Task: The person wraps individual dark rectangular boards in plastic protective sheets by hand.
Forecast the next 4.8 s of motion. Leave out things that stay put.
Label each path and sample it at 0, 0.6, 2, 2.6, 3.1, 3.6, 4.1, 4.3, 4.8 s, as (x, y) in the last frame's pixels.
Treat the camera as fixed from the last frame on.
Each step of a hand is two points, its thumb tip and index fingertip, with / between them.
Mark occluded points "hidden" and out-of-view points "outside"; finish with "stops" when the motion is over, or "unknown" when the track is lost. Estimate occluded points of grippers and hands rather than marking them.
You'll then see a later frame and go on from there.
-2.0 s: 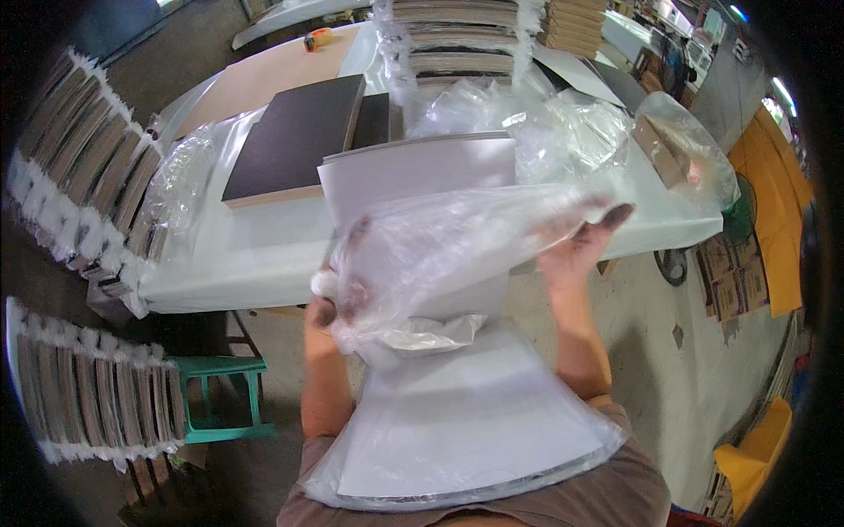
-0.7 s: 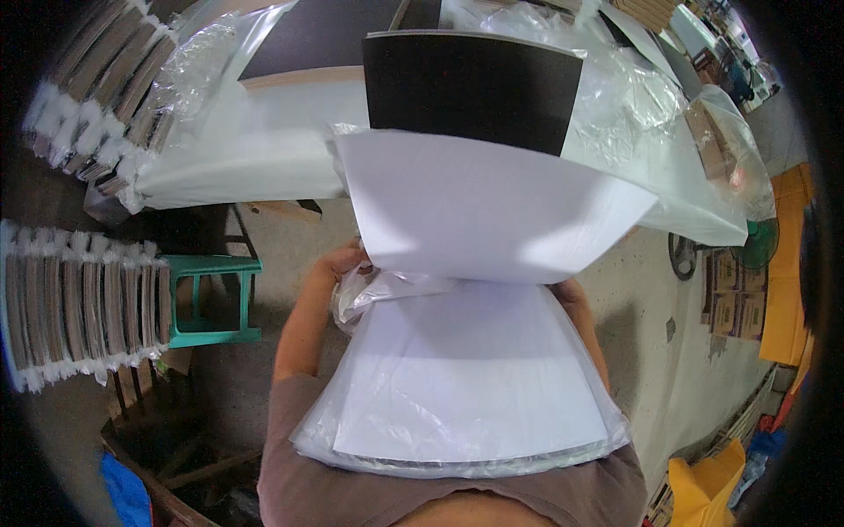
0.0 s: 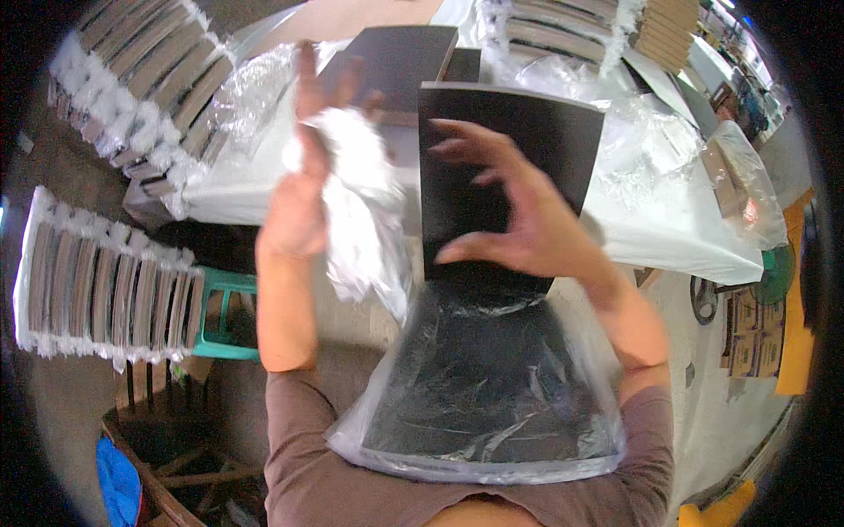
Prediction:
bundle of clear plastic bags: (359, 211) (471, 187) (492, 233) (482, 237) (389, 235) (456, 223) (462, 227) (455, 227) (395, 252)
clear plastic bag: hidden hidden hidden (524, 201) (524, 198) (547, 204) (536, 209) (539, 221) (500, 216)
left hand: (294, 138)/(311, 65) (427, 142)/(434, 133) (503, 213)/(500, 206) (498, 201)/(483, 193) (309, 172)/(305, 181) (543, 207)/(538, 188) (518, 187)/(513, 183) (529, 204)/(524, 186) (352, 223)/(375, 215)
right hand: (459, 242)/(460, 149) (493, 138)/(511, 92) (542, 143)/(547, 108) (535, 180)/(549, 149) (599, 164)/(613, 136) (556, 178)/(554, 184) (542, 188)/(549, 171) (559, 167)/(549, 165) (634, 196)/(615, 167)

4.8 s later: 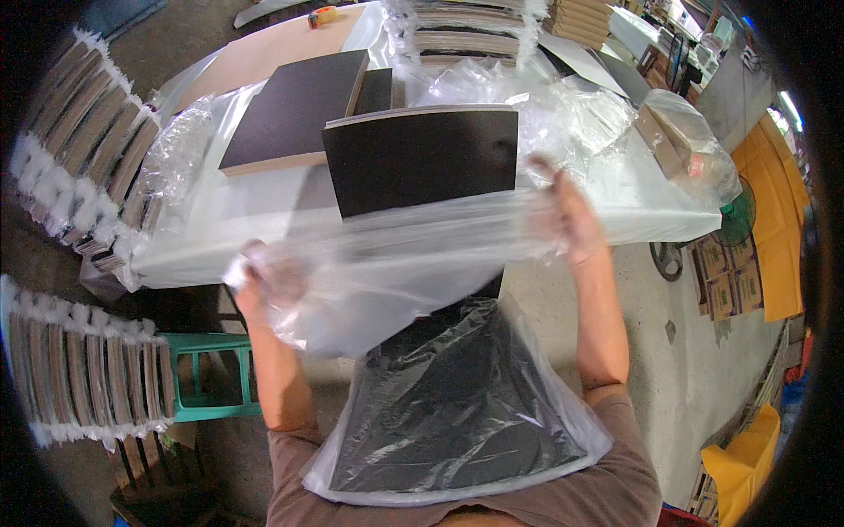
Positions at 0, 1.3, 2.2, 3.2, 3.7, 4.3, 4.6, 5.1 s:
bundle of clear plastic bags: (316, 310) (344, 266) (334, 364) (358, 288) (370, 295) (345, 310) (346, 313) (348, 317)
black and white board: (422, 184) (432, 217) (446, 330) (453, 411) stops
clear plastic bag: (402, 257) (420, 158) (444, 331) (453, 415) stops
clear plastic bag: hidden hidden hidden hidden (399, 260) (389, 286) (392, 283) (397, 287)
left hand: (268, 291)/(290, 278) (326, 160)/(317, 129) (358, 310)/(363, 302) (338, 249)/(372, 209) (402, 265)/(395, 250) (364, 273)/(363, 264) (359, 272)/(351, 254) (374, 288)/(349, 244)
right hand: (554, 191)/(529, 165) (512, 142)/(516, 97) (529, 293)/(516, 276) (367, 284)/(372, 248) (403, 248)/(405, 221) (497, 208)/(461, 168) (420, 255)/(406, 217) (434, 238)/(420, 200)

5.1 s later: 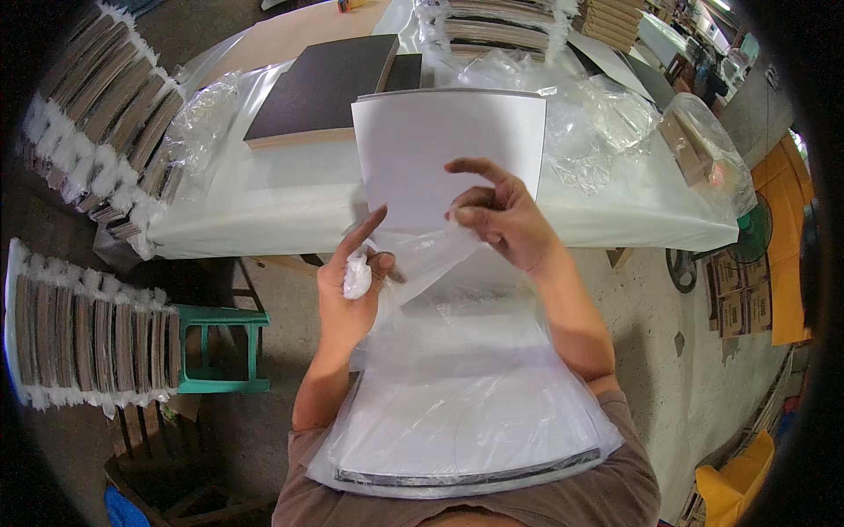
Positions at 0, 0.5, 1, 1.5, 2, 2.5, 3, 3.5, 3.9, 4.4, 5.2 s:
bundle of clear plastic bags: (369, 287) (389, 260) (395, 257) (388, 251) (381, 243) (433, 253) (397, 251) (380, 245) (385, 230) (365, 258) (371, 284)
black and white board: (446, 178) (446, 178) (446, 178) (446, 178) (446, 178) (446, 178) (446, 178) (446, 178) (453, 194) (466, 214) (463, 399)
clear plastic bag: (422, 261) (443, 239) (437, 262) (431, 257) (424, 250) (503, 238) (391, 254) (400, 237) (448, 127) (468, 210) (463, 403)
left hand: (398, 261)/(376, 214) (424, 231)/(417, 222) (433, 231)/(427, 237) (421, 227)/(422, 227) (384, 197)/(406, 212) (355, 322)/(376, 291) (276, 212)/(312, 185) (285, 216)/(307, 184) (342, 139)/(338, 106) (333, 234)/(333, 214) (384, 289)/(385, 279)
right hand: (463, 214)/(452, 176) (473, 191)/(474, 160) (446, 210)/(444, 219) (444, 207)/(444, 205) (461, 206)/(450, 232) (617, 141)/(593, 144) (523, 271)/(490, 251) (520, 291)/(502, 236) (548, 139)/(547, 100) (595, 202)/(596, 183) (514, 295)/(517, 285)

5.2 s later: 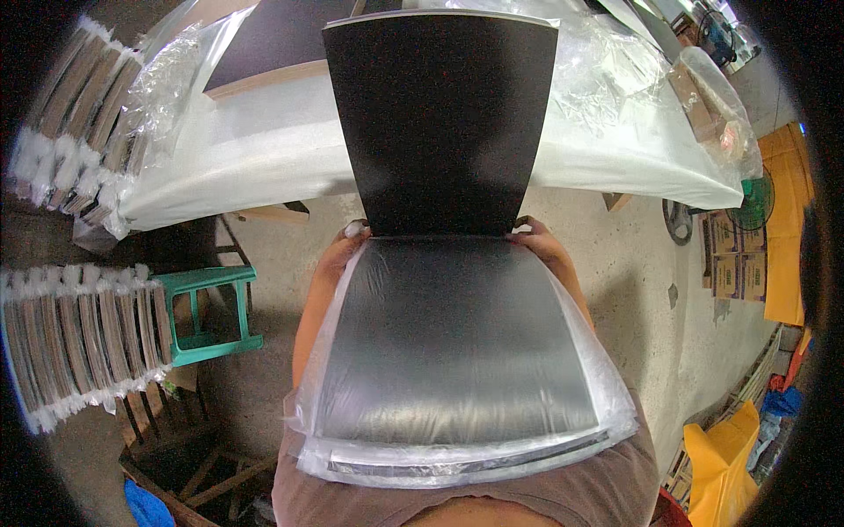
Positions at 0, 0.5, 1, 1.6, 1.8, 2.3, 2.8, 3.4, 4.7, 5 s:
bundle of clear plastic bags: (353, 231) (206, 200) (402, 184) (371, 147) (406, 190) (397, 187) (398, 197) (308, 224) (385, 203) (368, 230)
black and white board: (459, 349) (463, 368) stops
clear plastic bag: (459, 353) (462, 372) stops
clear plastic bag: hidden hidden hidden hidden hidden hidden (429, 141) (424, 163) (442, 180) (505, 194)
left hand: (367, 235)/(368, 224) (161, 182)/(162, 109) (383, 169)/(368, 154) (348, 150)/(344, 133) (431, 193)/(419, 159) (401, 158)/(387, 127) (381, 149)/(380, 128) (221, 156)/(195, 159) (426, 137)/(419, 129) (398, 296)/(423, 245)
right hand: (510, 238)/(512, 226) (488, 211)/(488, 161) (438, 138)/(446, 117) (438, 90)/(452, 47) (430, 140)/(416, 105) (440, 133)/(456, 76) (442, 98)/(451, 91) (518, 102)/(518, 86) (475, 105)/(467, 137) (606, 65)/(583, 77)

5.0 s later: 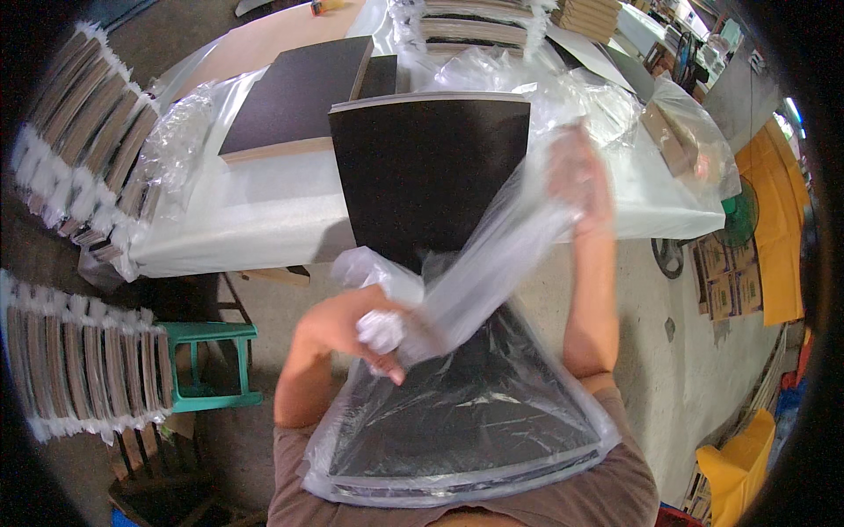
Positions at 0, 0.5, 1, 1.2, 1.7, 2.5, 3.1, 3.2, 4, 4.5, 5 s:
bundle of clear plastic bags: (376, 290) (372, 294) (371, 300) (361, 297) (371, 258) (340, 333) (342, 331) (343, 328) (359, 250) (373, 279) (324, 286)
black and white board: (429, 184) (429, 184) (429, 184) (429, 184) (440, 206) (472, 365) (457, 407) (455, 405) (464, 410) stops
clear plastic bag: (488, 257) (439, 254) (470, 236) (406, 244) (437, 156) (471, 365) (456, 410) (455, 408) (464, 414) stops
left hand: (401, 344)/(421, 302) (301, 243)/(304, 217) (311, 265)/(316, 241) (301, 251)/(306, 214) (325, 176)/(326, 127) (377, 300)/(363, 286) (377, 309)/(367, 302) (360, 299)/(352, 295) (347, 224)/(374, 214) (335, 223)/(334, 236) (433, 226)/(408, 189)
right hand: (572, 134)/(552, 149) (497, 310)/(461, 267) (493, 332)/(465, 261) (525, 295)/(497, 215) (538, 157)/(535, 111) (532, 282)/(523, 267) (501, 304)/(502, 293) (497, 302)/(501, 290) (387, 271)/(392, 243) (486, 169)/(488, 151) (462, 200)/(461, 202)

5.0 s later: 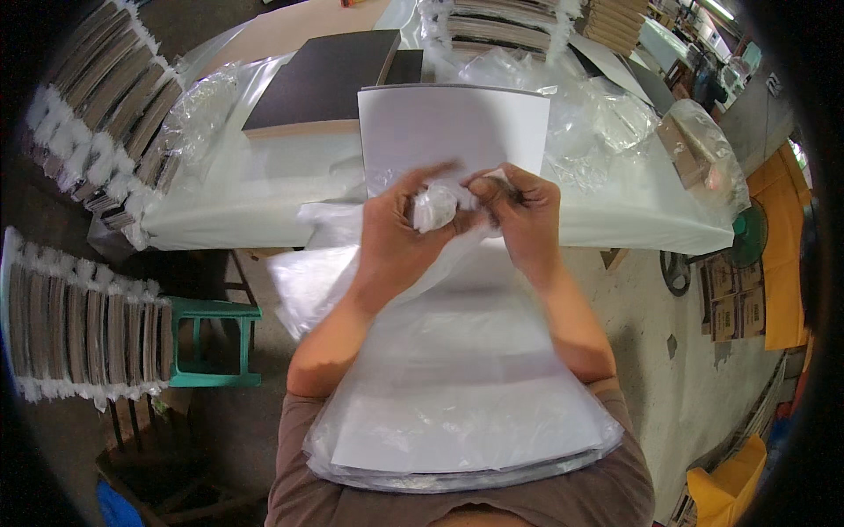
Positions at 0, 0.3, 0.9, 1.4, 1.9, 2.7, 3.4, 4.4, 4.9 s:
bundle of clear plastic bags: (336, 257) (381, 239) (381, 242) (379, 243) (389, 266) (372, 305) (351, 249) (346, 326) (351, 312)
black and white board: (454, 158) (454, 158) (454, 158) (454, 158) (454, 158) (454, 158) (452, 189) (471, 384) (458, 402)
clear plastic bag: (455, 244) (459, 242) (460, 242) (451, 247) (505, 248) (521, 236) (451, 126) (468, 395) (456, 409)
left hand: (446, 206)/(424, 169) (453, 194)/(449, 187) (440, 202)/(442, 209) (444, 210)/(437, 201) (411, 324)/(422, 296) (348, 243)/(355, 222) (353, 138)/(347, 102) (390, 326)/(381, 311) (356, 277)/(356, 272)
right hand: (475, 184)/(474, 186) (477, 189)/(478, 177) (466, 198)/(472, 166) (468, 193)/(462, 198) (602, 130)/(579, 143) (579, 190)/(533, 164) (545, 122)/(551, 96) (529, 298)/(520, 285) (508, 291)/(518, 278)

